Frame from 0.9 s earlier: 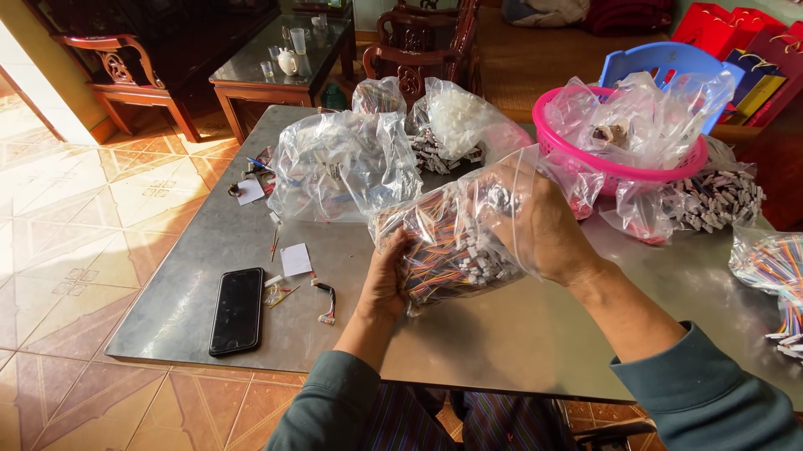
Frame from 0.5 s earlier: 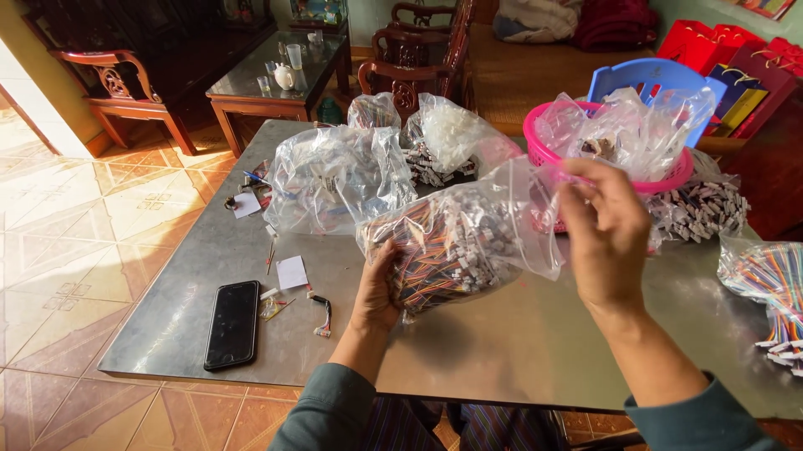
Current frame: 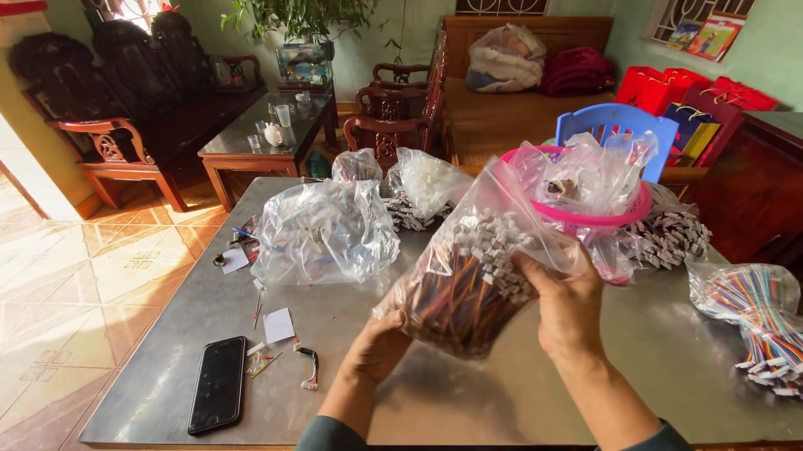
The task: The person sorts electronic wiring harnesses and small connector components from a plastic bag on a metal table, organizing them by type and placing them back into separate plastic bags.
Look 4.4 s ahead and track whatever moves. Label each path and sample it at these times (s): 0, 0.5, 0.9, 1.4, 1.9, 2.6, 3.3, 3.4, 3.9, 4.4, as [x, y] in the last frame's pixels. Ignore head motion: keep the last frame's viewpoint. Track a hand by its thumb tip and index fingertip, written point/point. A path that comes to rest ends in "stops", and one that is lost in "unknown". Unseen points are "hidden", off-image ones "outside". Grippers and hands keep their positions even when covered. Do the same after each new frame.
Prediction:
clear zip bag of wire harnesses: [474, 273] [467, 307] [468, 319] [463, 320] [469, 317] [469, 315] [451, 301] [448, 298] [446, 303] [459, 295]
left hand: [404, 319]/[423, 273] [463, 346]/[437, 256] [469, 362]/[452, 263] [468, 374]/[453, 252] [472, 365]/[454, 259] [471, 355]/[451, 257] [453, 341]/[419, 250] [452, 327]/[422, 263] [453, 315]/[408, 242] [457, 338]/[435, 267]
right hand: [514, 255]/[538, 229] [523, 313]/[515, 208] [497, 357]/[490, 290] [487, 400]/[449, 275] [507, 354]/[478, 257] [513, 326]/[508, 312] [464, 358]/[468, 263] [449, 335]/[462, 266] [443, 326]/[459, 267] [463, 318]/[472, 269]

